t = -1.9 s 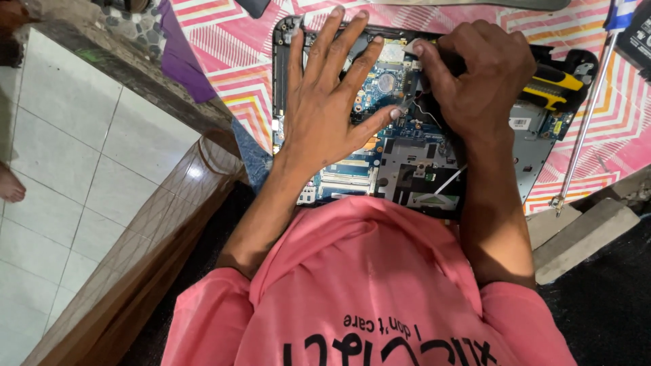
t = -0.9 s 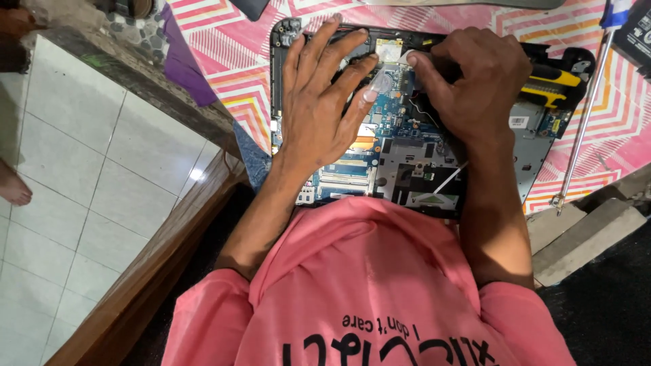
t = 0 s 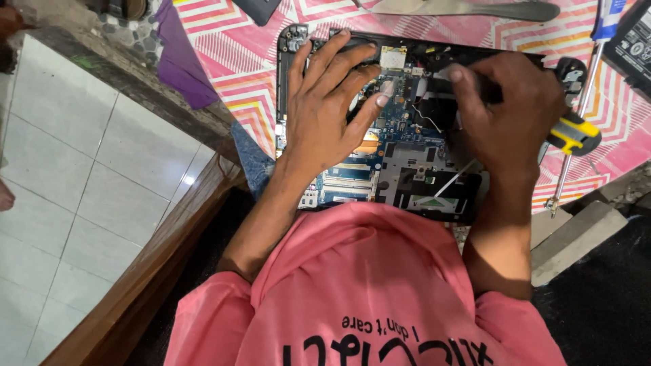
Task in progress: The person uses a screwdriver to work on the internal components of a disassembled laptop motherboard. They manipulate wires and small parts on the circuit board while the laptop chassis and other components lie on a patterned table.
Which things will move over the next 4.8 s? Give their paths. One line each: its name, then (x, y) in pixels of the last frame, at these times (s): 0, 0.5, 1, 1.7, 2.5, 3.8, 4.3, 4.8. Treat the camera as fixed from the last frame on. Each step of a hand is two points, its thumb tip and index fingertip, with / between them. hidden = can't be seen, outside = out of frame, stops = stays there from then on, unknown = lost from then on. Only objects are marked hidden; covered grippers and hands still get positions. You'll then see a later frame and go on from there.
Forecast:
yellow and black utility knife: (561, 128) (537, 168) (537, 165) (562, 218) (530, 214) (509, 192) stops
thin black cable with small connector: hidden hidden hidden (486, 114) (486, 114) (501, 126) (479, 146) (414, 176)
left hand: (383, 92)/(378, 73) (376, 98)/(374, 71) (376, 93)/(376, 67) (385, 103)/(380, 81) (407, 143)/(404, 122) (496, 127)/(471, 126) (481, 142)/(463, 140) (333, 165)/(321, 141)
right hand: (456, 64)/(471, 78) (465, 103)/(474, 118) (477, 102)/(472, 117) (526, 151)/(521, 164) (470, 170)/(476, 175) (543, 154)/(553, 146) (487, 152)/(496, 142) (416, 189)/(426, 185)

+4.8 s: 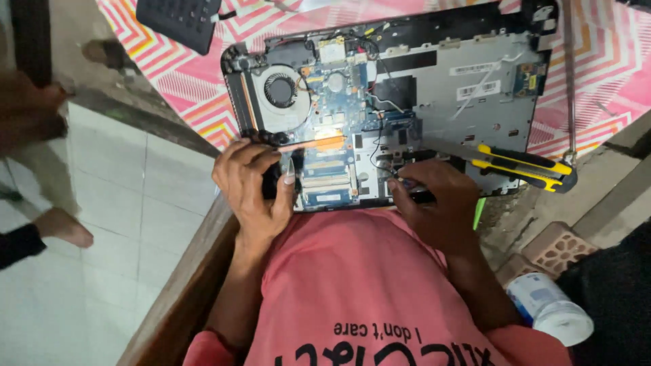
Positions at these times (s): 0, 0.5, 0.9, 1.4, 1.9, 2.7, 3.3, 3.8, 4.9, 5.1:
thin black cable with small connector: (388, 169) (377, 165) (378, 165) (374, 166) (373, 167) (372, 167) (373, 167) (372, 167) (368, 169) (371, 173)
left hand: (292, 178)/(280, 156) (291, 187)/(270, 148) (303, 209)/(275, 153) (309, 208)/(278, 156) (307, 207)/(276, 158) (310, 209)/(275, 157) stops
right hand: (391, 181)/(399, 176) (380, 176)/(385, 171) (381, 173)/(385, 167) (376, 178)/(378, 169) (374, 178)/(377, 171) (372, 179)/(375, 171) (373, 178)/(374, 169) (375, 186)/(372, 172) (378, 181)/(368, 173) (375, 188)/(372, 179)

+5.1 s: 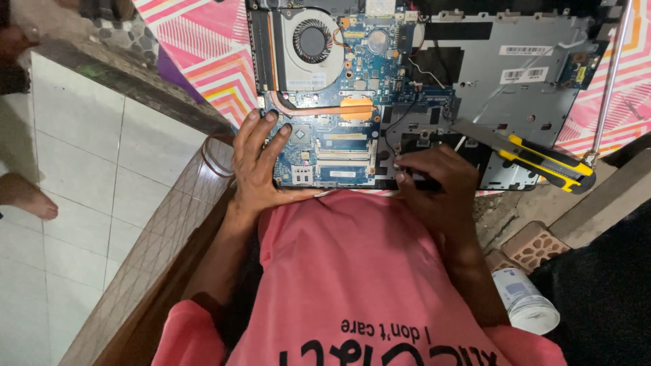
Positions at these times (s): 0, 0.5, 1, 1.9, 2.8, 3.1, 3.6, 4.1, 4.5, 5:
thin black cable with small connector: (395, 155) (398, 160) (398, 162) (403, 160) (398, 153) (396, 157) (400, 153) (394, 151) (416, 145) (451, 125)
right hand: (399, 171)/(395, 161) (402, 170)/(402, 159) (416, 158)/(407, 156) (431, 158)/(425, 153) (414, 166)/(401, 151) (424, 165)/(402, 152) (405, 170)/(400, 165) (406, 158)/(403, 147) (430, 150)/(427, 141) (466, 131)/(469, 125)

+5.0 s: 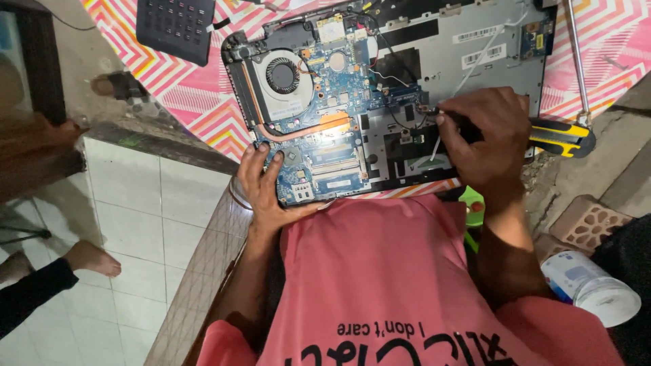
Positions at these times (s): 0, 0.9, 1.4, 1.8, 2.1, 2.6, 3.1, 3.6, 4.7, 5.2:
thin black cable with small connector: (425, 112) (434, 84) (434, 84) (436, 81) (461, 57) (471, 20) (466, 16) outside (401, 9) (395, 6)
right hand: (441, 114)/(441, 108) (441, 94)/(447, 90) (437, 100)/(446, 91) (443, 95)/(450, 90) (470, 73)/(474, 71) (484, 29)/(492, 30) (481, 25)/(483, 13) (432, 2)/outside (411, 15)/(406, 4) (409, 10)/(401, 3)

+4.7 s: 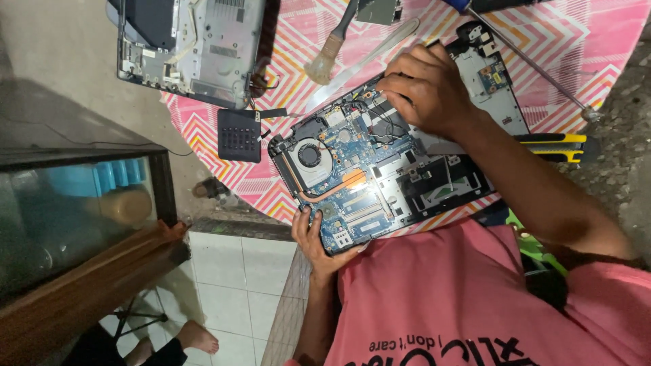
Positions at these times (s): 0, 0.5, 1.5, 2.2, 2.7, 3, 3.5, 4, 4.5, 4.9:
thin black cable with small connector: (377, 89) (373, 90) (372, 89) (374, 88) (384, 72) (386, 70) (411, 61) (407, 63) (396, 70) (399, 78)
right hand: (386, 91)/(379, 86) (384, 88)/(376, 86) (380, 90)/(375, 83) (384, 86)/(379, 83) (394, 72)/(389, 69) (401, 68)/(393, 63) (429, 53)/(422, 61) (423, 57)/(417, 51) (403, 68)/(401, 65) (414, 74)/(414, 73)

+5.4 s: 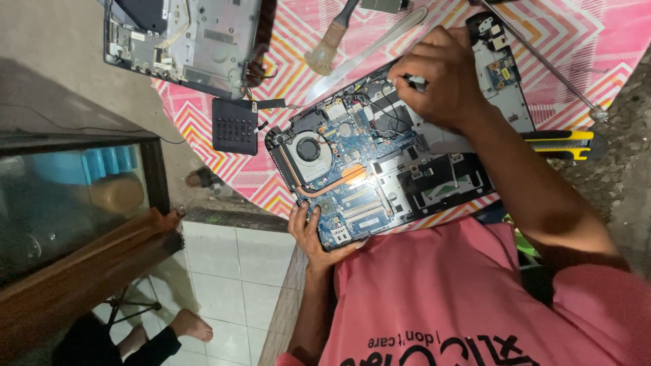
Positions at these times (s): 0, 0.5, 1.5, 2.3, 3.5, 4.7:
thin black cable with small connector: (389, 82) (386, 86) (348, 84) (340, 82) (347, 84) (354, 101)
left hand: (364, 242)/(316, 209) (365, 243)/(318, 210) (347, 249)/(325, 208) (356, 245)/(328, 217) (360, 240)/(314, 205) (356, 242)/(313, 209)
right hand: (396, 78)/(393, 76) (392, 89)/(391, 77) (349, 81)/(354, 80) (345, 78)/(346, 80) (350, 82)/(351, 75) (367, 97)/(362, 96)

